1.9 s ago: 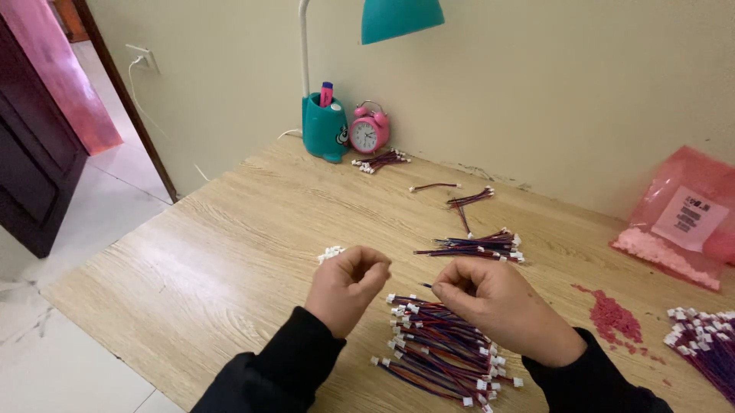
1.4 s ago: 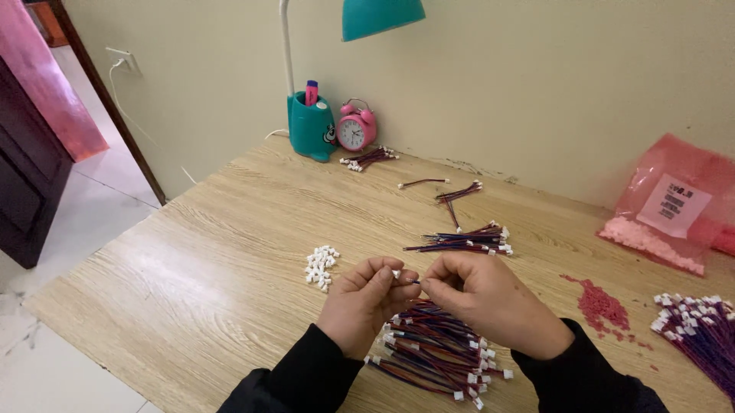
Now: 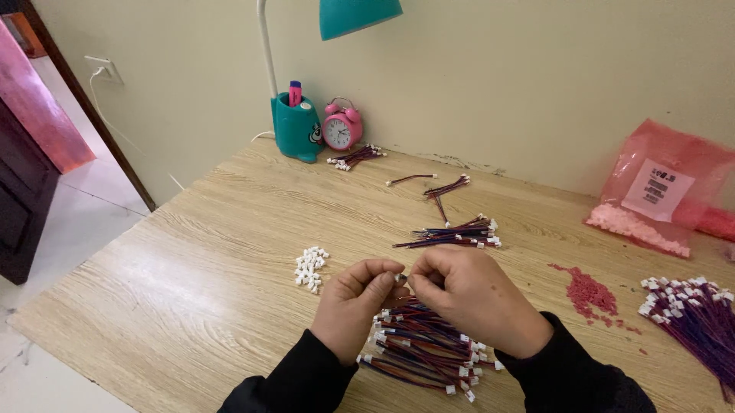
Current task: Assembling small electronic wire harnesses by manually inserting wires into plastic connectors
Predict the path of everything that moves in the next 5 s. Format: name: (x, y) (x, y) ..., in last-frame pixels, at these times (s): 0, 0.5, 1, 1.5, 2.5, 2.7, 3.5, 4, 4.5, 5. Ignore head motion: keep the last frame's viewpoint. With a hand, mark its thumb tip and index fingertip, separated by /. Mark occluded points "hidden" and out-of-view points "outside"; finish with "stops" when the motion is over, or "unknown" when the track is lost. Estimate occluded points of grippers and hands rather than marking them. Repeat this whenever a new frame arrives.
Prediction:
red and blue wire harness: (409, 279) (404, 279) (401, 275) (405, 273) (405, 275) (405, 275) (412, 274) (424, 292) (424, 292) hidden
red and blue wire harness: hidden hidden hidden hidden hidden hidden hidden (444, 240) (437, 237) (414, 245)
left hand: (392, 276)/(400, 270) (393, 277)/(398, 272) (379, 270)/(388, 263) (384, 272)/(392, 264) (384, 275)/(393, 268) (385, 275)/(394, 267) (392, 272)/(399, 266) (384, 280)/(391, 274) (375, 272)/(383, 264) (407, 254)/(397, 215)
right hand: (412, 277)/(419, 288) (406, 279)/(414, 290) (399, 290)/(403, 288) (417, 280)/(420, 285) (416, 277)/(419, 279) (419, 281)/(421, 279) (410, 274)/(416, 272) (482, 242)/(482, 238) (475, 233)/(479, 235) (443, 243)/(440, 223)

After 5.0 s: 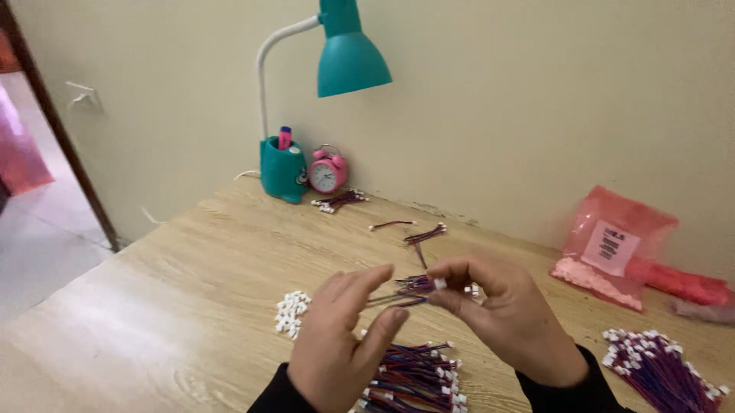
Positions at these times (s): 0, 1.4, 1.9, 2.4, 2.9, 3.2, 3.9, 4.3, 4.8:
red and blue wire harness: (404, 298) (395, 316) (388, 318) (386, 329) (383, 328) (381, 329) stops
left hand: (401, 309)/(390, 270) (364, 319)/(371, 318) (373, 319)/(375, 327) (372, 324)/(369, 330) (333, 317)/(339, 315) (325, 318)/(330, 318) (297, 343)/(293, 337) (304, 335)/(293, 350) (294, 345)/(291, 347)
right hand: (431, 297)/(428, 277) (397, 313)/(413, 328) (393, 317)/(412, 334) (389, 328)/(392, 339) (387, 322)/(396, 339) (385, 326)/(394, 342) (385, 332)/(392, 346) stops

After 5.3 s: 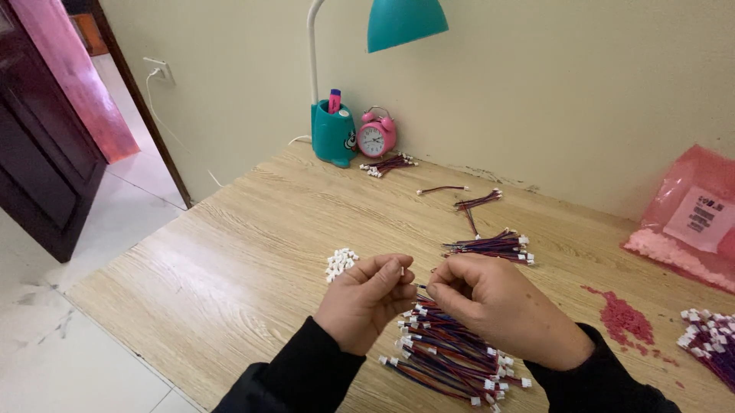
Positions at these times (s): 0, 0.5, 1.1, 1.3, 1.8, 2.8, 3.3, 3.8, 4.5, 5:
red and blue wire harness: (425, 288) (427, 288) (425, 288) (425, 288) (424, 289) (426, 291) (426, 292) (427, 294) (422, 290) (435, 269)
small white plastic connector: (404, 271) (411, 282) (413, 285) (413, 285) (409, 284) (415, 288) (415, 289) (415, 291) (414, 287) (429, 265)
left hand: (396, 265)/(407, 263) (405, 272)/(410, 276) (406, 276)/(410, 282) (406, 277)/(409, 282) (399, 272)/(410, 278) (406, 279)/(409, 288) (405, 282)/(414, 284) (407, 283)/(411, 291) (406, 276)/(410, 283) (422, 255)/(423, 262)
right hand: (431, 288)/(438, 301) (434, 287)/(440, 298) (431, 288)/(436, 300) (432, 287)/(439, 300) (433, 289)/(441, 302) (435, 291)/(442, 302) (435, 293)/(444, 302) (439, 299)/(442, 306) (429, 289)/(432, 301) (439, 266)/(446, 281)

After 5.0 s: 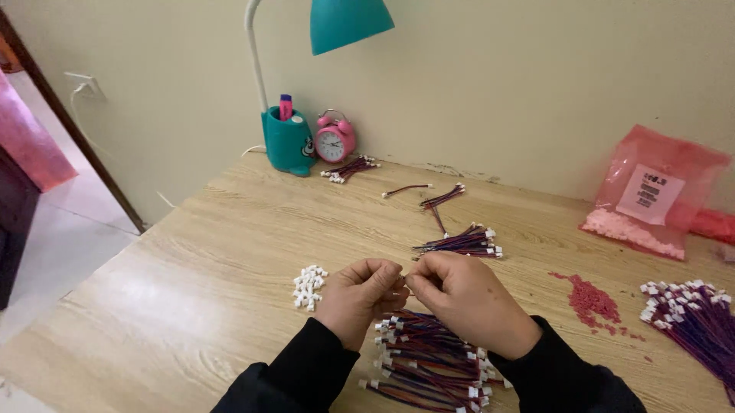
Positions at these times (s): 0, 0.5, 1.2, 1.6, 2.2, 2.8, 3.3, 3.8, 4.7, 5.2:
red and blue wire harness: (407, 281) (401, 273) (399, 276) (400, 279) (425, 278) (434, 309) hidden hidden hidden hidden
red and blue wire harness: hidden hidden hidden hidden hidden (446, 265) (419, 266) (409, 280) (409, 273) (408, 273)
left hand: (393, 267)/(394, 273) (395, 267)/(398, 277) (384, 270)/(383, 263) (385, 272)/(386, 263) (397, 281)/(398, 275) (402, 288)/(404, 292) (409, 287)/(399, 254) (409, 290)/(411, 292) (397, 281)/(400, 282) (390, 277)/(394, 275)
right hand: (410, 278)/(420, 292) (401, 272)/(408, 287) (404, 283)/(407, 285) (406, 284)/(410, 285) (427, 259)/(429, 258) (478, 272)/(484, 274) (431, 268)/(429, 264) (414, 291)/(412, 286) (411, 280)/(419, 292) (415, 274)/(425, 289)

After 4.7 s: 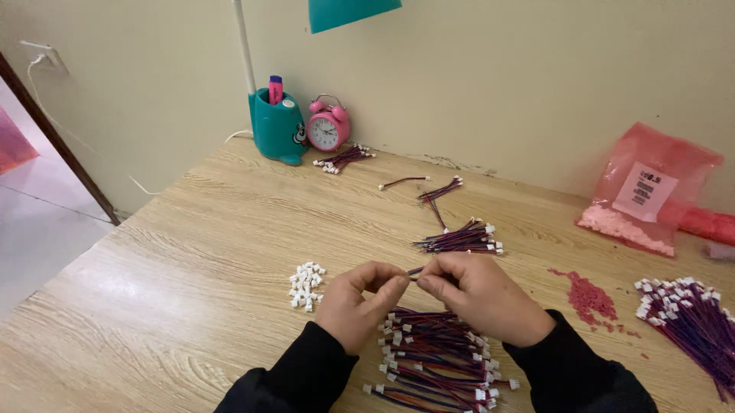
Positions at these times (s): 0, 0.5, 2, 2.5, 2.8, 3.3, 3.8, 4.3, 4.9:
left hand: (403, 281)/(406, 282) (394, 276)/(398, 274) (391, 274)/(394, 266) (391, 271)/(394, 271) (392, 271)/(397, 274) (395, 272)/(402, 273) (392, 270)/(397, 275) (393, 274)/(398, 280) (396, 275)/(400, 285)
right hand: (419, 281)/(426, 293) (423, 275)/(433, 290) (418, 272)/(428, 288) (416, 275)/(422, 288) (414, 274)/(409, 266) (416, 276)/(420, 288) (414, 278)/(422, 293) stops

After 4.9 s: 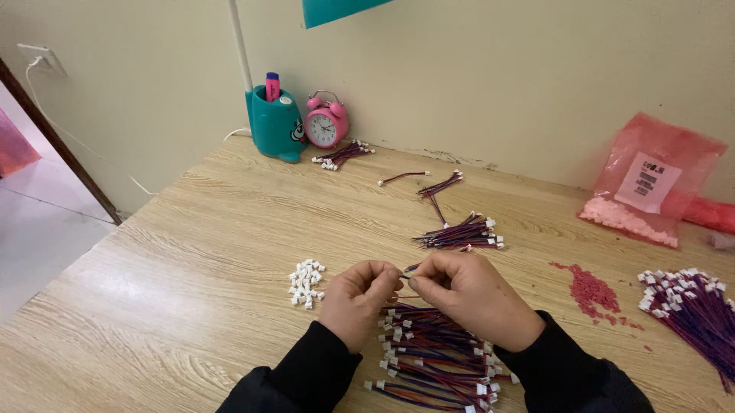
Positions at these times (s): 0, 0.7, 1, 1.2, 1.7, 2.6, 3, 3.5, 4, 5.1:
red and blue wire harness: (410, 274) (410, 274) (411, 277) (402, 284) (403, 291) (403, 289) (402, 288) (404, 294) stops
left hand: (395, 271)/(399, 281) (393, 269)/(398, 274) (292, 263)/(293, 255) (278, 313)/(279, 299) (312, 304)/(304, 299) (377, 274)/(382, 273) (375, 282)/(385, 268) (381, 290)/(384, 279) stops
right hand: (415, 281)/(419, 291) (415, 276)/(422, 292) (415, 280)/(412, 288) (410, 290)/(408, 296) (409, 296)/(409, 305) (406, 289)/(416, 304) (408, 289)/(414, 303) (409, 293)/(415, 307) stops

